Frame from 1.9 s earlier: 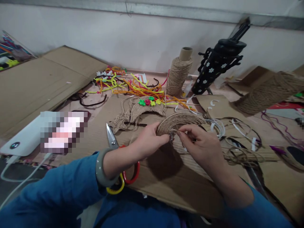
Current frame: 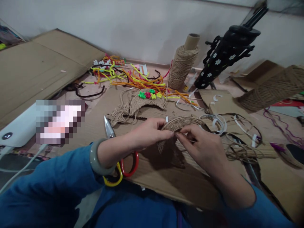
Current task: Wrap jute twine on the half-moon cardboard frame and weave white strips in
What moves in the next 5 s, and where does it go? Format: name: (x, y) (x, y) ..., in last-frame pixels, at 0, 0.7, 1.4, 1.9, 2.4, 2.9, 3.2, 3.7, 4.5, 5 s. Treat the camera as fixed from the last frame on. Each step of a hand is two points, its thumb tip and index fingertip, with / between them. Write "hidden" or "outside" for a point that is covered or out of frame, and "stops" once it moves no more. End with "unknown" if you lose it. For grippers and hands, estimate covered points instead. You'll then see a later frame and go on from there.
jute-wrapped crescent cardboard frame: (174, 125) (170, 121) (172, 124) (172, 124) (170, 130) (167, 136) (166, 142) (166, 146) stops
left hand: (176, 136)/(174, 136) (171, 133)/(173, 131) (175, 135)/(179, 131) (176, 136)/(179, 131) (178, 139)/(180, 135) (175, 135)/(179, 132) (177, 137)/(181, 133) (180, 137)/(179, 133) (177, 136)/(179, 134) (180, 133)/(178, 130)
right hand: (177, 133)/(180, 135) (184, 132)/(181, 130) (183, 129)/(182, 131) (182, 126)/(184, 132) (180, 127)/(184, 136) (181, 131)/(180, 138) (179, 129)/(182, 139) (177, 131)/(179, 136) (178, 131)/(179, 134) (179, 134)/(176, 136)

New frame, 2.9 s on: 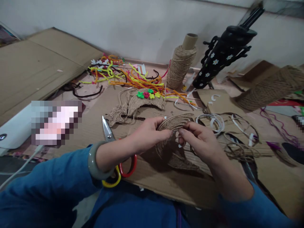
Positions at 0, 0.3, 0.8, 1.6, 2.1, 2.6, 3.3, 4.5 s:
jute-wrapped crescent cardboard frame: (165, 136) (165, 142) (164, 146) (163, 147) (162, 145) (163, 145) (161, 150) (162, 150)
right hand: (179, 130)/(178, 138) (177, 129)/(180, 138) (175, 131)/(177, 136) (176, 131)/(177, 134) (177, 134)/(174, 136) (178, 130)/(176, 132) (174, 134)/(174, 134) (176, 129)/(174, 135)

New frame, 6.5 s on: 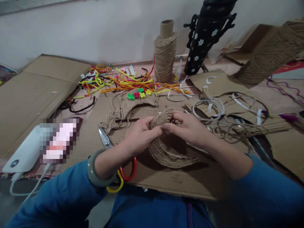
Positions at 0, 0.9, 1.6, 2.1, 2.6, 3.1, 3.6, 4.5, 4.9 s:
jute-wrapped crescent cardboard frame: (158, 146) (160, 151) (152, 131) (145, 125) (149, 128) (151, 130) (148, 128) (154, 131) (153, 131)
left hand: (165, 130)/(163, 130) (169, 132)/(164, 134) (156, 114)/(154, 114) (147, 106)/(146, 105) (149, 108)/(148, 108) (152, 110)/(151, 111) (150, 108)/(148, 108) (154, 112)/(153, 111) (155, 113)/(153, 114)
right hand: (163, 124)/(164, 126) (167, 116)/(170, 125) (166, 131)/(164, 130) (163, 137)/(157, 125) (172, 128)/(169, 123) (175, 124)/(173, 128) (171, 128)/(169, 127) (169, 124)/(169, 132) (167, 131)/(165, 135)

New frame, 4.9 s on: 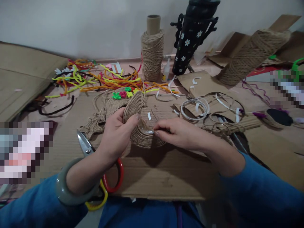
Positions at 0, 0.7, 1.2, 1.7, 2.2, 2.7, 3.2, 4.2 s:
jute-wrapped crescent cardboard frame: (141, 134) (142, 120) (139, 119) (137, 118) (139, 120) stops
left hand: (142, 114)/(140, 115) (155, 127)/(153, 125) (149, 127)/(152, 122) (151, 125)/(152, 119) (153, 126)/(152, 124) (154, 125)/(153, 122) (154, 125)/(154, 119) (154, 125)/(154, 115)
right hand: (156, 132)/(154, 137) (160, 128)/(155, 132) (159, 125)/(152, 124) (154, 129)/(150, 128) (161, 123)/(157, 127) (160, 125)/(158, 130) (163, 120)/(160, 125) (162, 120)/(170, 132)

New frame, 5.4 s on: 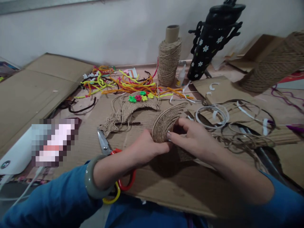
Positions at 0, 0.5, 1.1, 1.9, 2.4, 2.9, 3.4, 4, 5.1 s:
jute-wrapped crescent cardboard frame: (161, 130) (162, 130) (165, 132) (165, 142) (163, 147) (163, 148) (161, 150) (161, 155) (160, 157)
left hand: (177, 148)/(178, 141) (177, 147)/(177, 136) (172, 142)/(170, 139) (171, 139)/(171, 139) (167, 138)/(169, 137) (168, 137)/(170, 135) (169, 137)/(172, 135) (171, 139)/(170, 140) (171, 138)/(172, 137)

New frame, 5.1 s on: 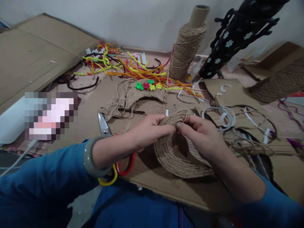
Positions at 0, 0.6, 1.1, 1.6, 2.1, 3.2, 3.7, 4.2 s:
jute-wrapped crescent cardboard frame: (164, 149) (165, 153) (165, 155) (165, 152) (165, 150) (160, 121) (162, 121) (162, 125)
left hand: (179, 132)/(180, 131) (179, 131)/(179, 134) (179, 135)/(176, 138) (179, 134)/(177, 136) (178, 132)/(179, 132) (166, 103)/(163, 104) (163, 100)/(163, 100) (163, 101)/(164, 99)
right hand: (176, 124)/(175, 128) (175, 122)/(177, 127) (178, 119)/(180, 123) (184, 113)/(179, 126) (177, 120)/(177, 130) (166, 135)/(170, 129) (178, 183)/(166, 178) (217, 211)/(213, 195)

